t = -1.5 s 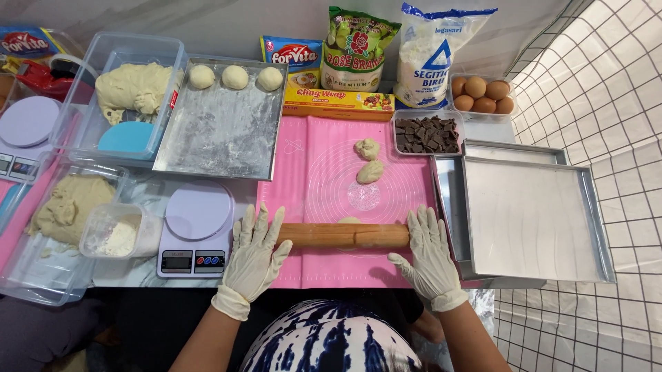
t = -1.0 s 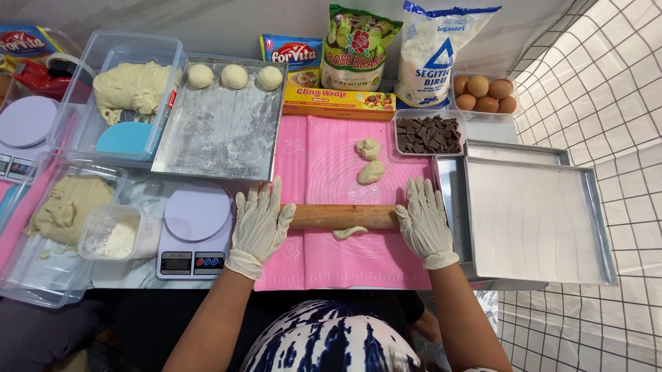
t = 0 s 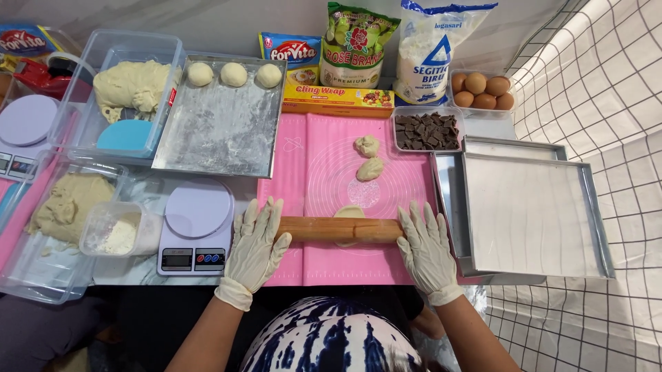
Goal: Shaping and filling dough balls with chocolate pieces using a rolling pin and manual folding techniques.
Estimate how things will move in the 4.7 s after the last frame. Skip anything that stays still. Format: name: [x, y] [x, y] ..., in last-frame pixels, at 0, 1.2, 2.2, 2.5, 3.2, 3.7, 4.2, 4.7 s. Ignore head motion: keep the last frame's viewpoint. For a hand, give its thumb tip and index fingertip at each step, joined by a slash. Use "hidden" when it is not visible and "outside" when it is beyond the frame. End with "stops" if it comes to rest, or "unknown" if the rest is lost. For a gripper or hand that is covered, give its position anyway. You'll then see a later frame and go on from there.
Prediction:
wooden rolling pin: [340, 229] [339, 227] [339, 217] [338, 234] [337, 232] [337, 207] [338, 222] [338, 247]
left hand: [289, 237]/[281, 202] [291, 235]/[279, 201] [292, 210]/[282, 181] [290, 249]/[285, 213] [290, 247]/[283, 209] [291, 190]/[278, 167] [292, 222]/[285, 189] [284, 281]/[283, 242]
right hand: [400, 239]/[400, 209] [389, 232]/[397, 204] [387, 206]/[388, 181] [386, 251]/[389, 219] [384, 243]/[389, 211] [379, 186]/[385, 165] [378, 226]/[380, 196] [390, 275]/[385, 251]

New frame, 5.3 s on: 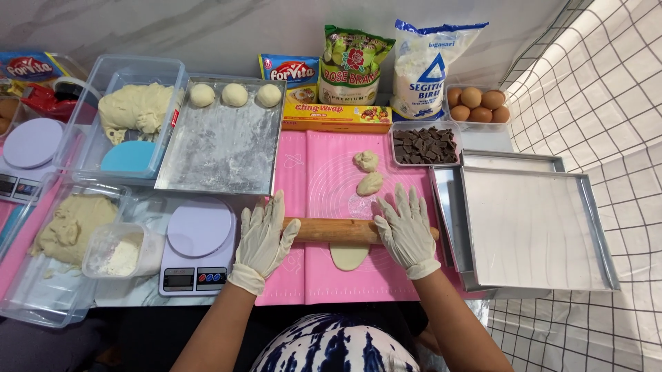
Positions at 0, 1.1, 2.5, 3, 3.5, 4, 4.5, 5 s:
wooden rolling pin: [338, 230] [336, 261] [336, 237] [334, 259] [333, 227] [333, 215] [334, 249] [335, 264]
left hand: [297, 225]/[281, 192] [286, 290]/[282, 252] [294, 238]/[279, 203] [287, 287]/[280, 250] [289, 216]/[271, 188] [285, 201]/[273, 184] [296, 269]/[284, 227] [296, 284]/[293, 247]
right hand: [376, 219]/[379, 196] [384, 289]/[380, 258] [365, 237]/[372, 204] [373, 290]/[374, 253] [364, 215]/[369, 186] [361, 188]/[372, 160] [365, 267]/[368, 232] [384, 278]/[383, 258]

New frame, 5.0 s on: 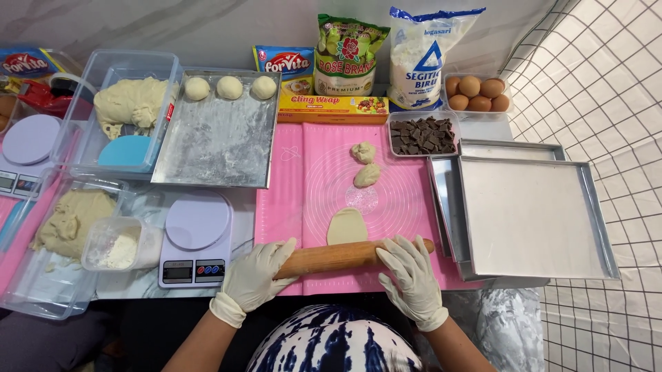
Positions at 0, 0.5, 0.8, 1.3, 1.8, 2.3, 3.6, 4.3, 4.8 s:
wooden rolling pin: [333, 257] [294, 229] [278, 218] [263, 210] [268, 200] [260, 204] stops
left hand: [295, 277]/[291, 241] [276, 284]/[268, 268] [277, 262]/[276, 261] [270, 247]/[263, 241] [273, 255]/[236, 224] [260, 252]/[239, 221] [291, 264]/[281, 236] stops
right hand: [382, 270]/[380, 251] [381, 254]/[382, 235] [356, 239]/[356, 215] [369, 202]/[370, 188] [411, 144]/[411, 134] [397, 143]/[400, 135] [393, 137]/[414, 127] [405, 132]/[397, 116] [425, 130]/[412, 121]

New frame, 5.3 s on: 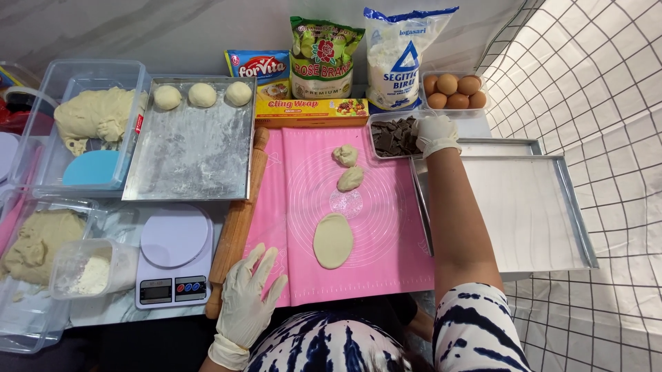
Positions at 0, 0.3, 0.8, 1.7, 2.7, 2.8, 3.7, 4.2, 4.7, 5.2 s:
dark chocolate piece: hidden hidden [341, 219] [333, 240] [333, 241] [333, 241] hidden hidden hidden hidden
left hand: [283, 280]/[273, 252] [285, 279]/[275, 251] [301, 274]/[297, 246] [313, 271]/[310, 247] [312, 272]/[308, 244] [316, 275]/[308, 244] [324, 288]/[310, 246] [330, 283]/[325, 242] [336, 274]/[326, 235] [337, 277]/[322, 225]
right hand: [423, 137]/[419, 132] [420, 140]/[414, 135] [345, 220]/[338, 218] [333, 256]/[332, 241] [325, 269]/[334, 258] [328, 269]/[338, 257] [333, 231]/[340, 226] [340, 221]/[336, 207] [342, 227]/[344, 219] [339, 224]/[336, 222]

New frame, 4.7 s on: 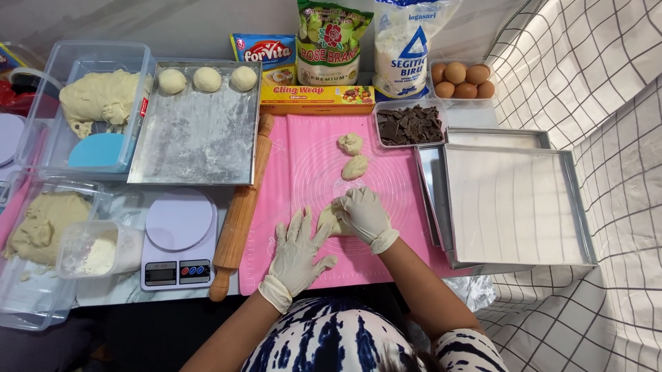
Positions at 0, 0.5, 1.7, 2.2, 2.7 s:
flattened dough piece: [334, 221] [336, 221] [329, 227] [316, 222] [312, 223]
left hand: [338, 261]/[329, 222] [339, 264]/[325, 212] [328, 249]/[314, 213] stops
right hand: [345, 215]/[347, 208] [342, 212]/[339, 210] [336, 238]/[337, 236] [318, 233]/[325, 231] [320, 240]/[323, 226]

